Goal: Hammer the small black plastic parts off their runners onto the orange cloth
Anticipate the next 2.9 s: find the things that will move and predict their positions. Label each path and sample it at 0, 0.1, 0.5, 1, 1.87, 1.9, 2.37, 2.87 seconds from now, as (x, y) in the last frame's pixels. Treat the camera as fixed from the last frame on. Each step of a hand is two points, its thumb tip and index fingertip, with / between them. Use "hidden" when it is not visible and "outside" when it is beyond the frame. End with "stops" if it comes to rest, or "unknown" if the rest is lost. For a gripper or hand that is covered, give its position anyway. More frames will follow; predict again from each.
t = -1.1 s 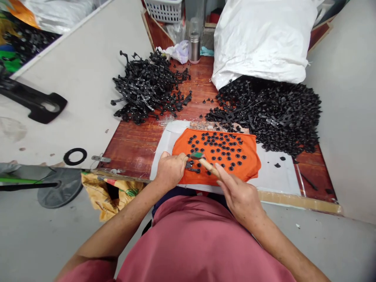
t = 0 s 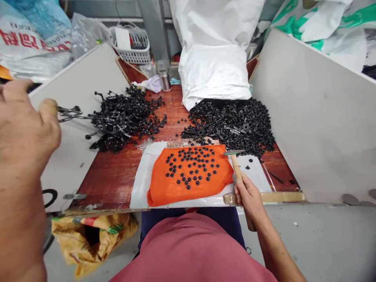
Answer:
wooden-handled hammer: (239, 177) (239, 176) (237, 177) (237, 178) (238, 179) (238, 179) (238, 179) (229, 176)
black plastic runner: hidden hidden hidden (190, 118) (152, 174) (153, 175) (162, 183) (163, 184)
right hand: (236, 180)/(233, 170) (236, 179)/(233, 170) (236, 179)/(231, 171) (235, 179)/(231, 171) (233, 179)/(231, 177) (233, 179)/(231, 177) (233, 179)/(231, 179) (227, 184)/(226, 171)

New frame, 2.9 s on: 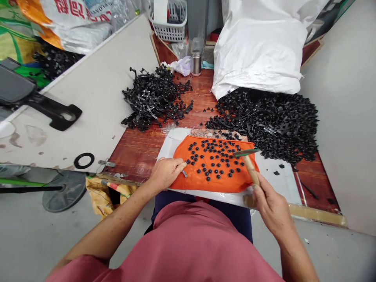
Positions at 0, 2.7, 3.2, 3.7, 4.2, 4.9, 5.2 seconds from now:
wooden-handled hammer: (255, 178) hidden (212, 175) (215, 172) (215, 174) (234, 179) (236, 183)
black plastic runner: (183, 171) (184, 162) (183, 163) (184, 163) (179, 172) (172, 151) (179, 163)
left hand: (185, 164)/(180, 173) (186, 164)/(185, 168) (187, 165)/(185, 169) (187, 165)/(184, 170) (174, 173)/(184, 175) (176, 154)/(174, 152) (186, 153)/(190, 155)

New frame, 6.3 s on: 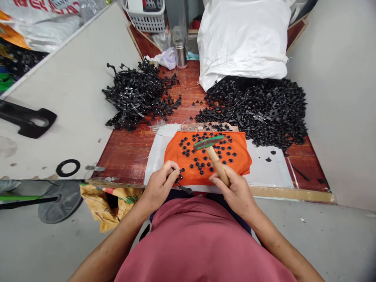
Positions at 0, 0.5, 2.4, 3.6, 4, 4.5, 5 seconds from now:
wooden-handled hammer: (220, 169) (231, 187) (258, 173) stops
black plastic runner: (180, 181) (188, 175) (117, 82) hidden hidden hidden hidden
black plastic runner: hidden hidden hidden (213, 96) (177, 154) (185, 164) (186, 164)
left hand: (179, 170)/(180, 174) (183, 163)/(187, 166) unknown
right hand: (213, 178)/(210, 174) (229, 195)/(225, 189) (257, 174)/(254, 162) (254, 175)/(249, 164) (253, 175)/(248, 167) stops

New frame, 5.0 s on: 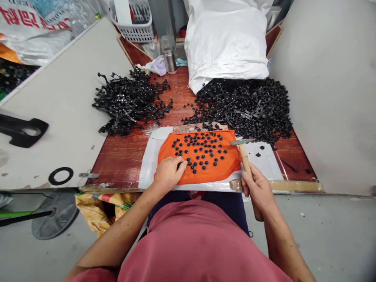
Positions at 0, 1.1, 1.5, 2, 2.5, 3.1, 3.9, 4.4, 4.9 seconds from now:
wooden-handled hammer: (247, 168) (212, 173) (211, 167) (220, 176) (215, 178) (216, 179) (212, 178) stops
black plastic runner: (179, 164) (179, 166) (181, 164) (178, 168) (173, 170) (186, 166) (187, 166) (187, 165) (181, 177)
left hand: (185, 162)/(183, 169) (173, 160)/(182, 159) (178, 171)/(182, 174) (177, 168)/(177, 168) (176, 160)/(181, 162) (184, 161)/(186, 162) (185, 160)/(182, 162) (184, 161)/(182, 160) (178, 187)/(185, 182)
right hand: (242, 172)/(239, 164) (218, 182)/(209, 165) (217, 175)/(207, 160) (226, 185)/(216, 168) (220, 186)/(210, 170) (221, 187)/(213, 172) (220, 187)/(212, 169) (216, 186)/(208, 169) (218, 182)/(207, 165)

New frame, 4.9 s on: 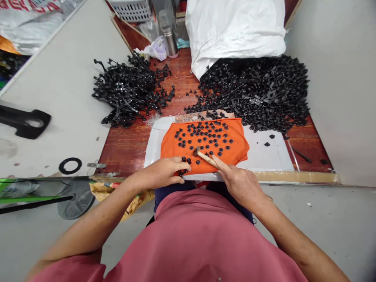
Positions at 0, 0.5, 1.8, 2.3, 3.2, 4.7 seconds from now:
wooden-handled hammer: (217, 165) (224, 170) (232, 171) (229, 168) (232, 169) (213, 173)
black plastic runner: (184, 167) (170, 161) (174, 149) (174, 150) (182, 167) (187, 162)
left hand: (182, 177)/(189, 172) (175, 156)/(177, 153) (193, 154)/(195, 156) (194, 156)/(194, 158) (187, 163)/(186, 165) (192, 163)/(189, 165)
right hand: (222, 173)/(211, 155) (229, 179)/(220, 162) (237, 179)/(230, 165) (233, 176)/(227, 161) (234, 177)/(231, 162) (220, 182)/(214, 165)

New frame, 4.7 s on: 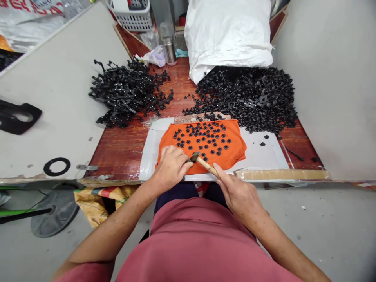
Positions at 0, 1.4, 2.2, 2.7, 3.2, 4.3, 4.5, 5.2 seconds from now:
wooden-handled hammer: (213, 172) (240, 166) (257, 165) (256, 162) (260, 165) stops
black plastic runner: hidden hidden (225, 91) (214, 79) (187, 120) (186, 155) stops
left hand: (191, 162)/(188, 164) (184, 158)/(177, 165) (228, 99)/(228, 100) (215, 86)/(216, 83) (193, 119)/(192, 124) (190, 150)/(184, 160) stops
right hand: (220, 181)/(214, 164) (241, 175)/(237, 157) (254, 163)/(249, 154) stops

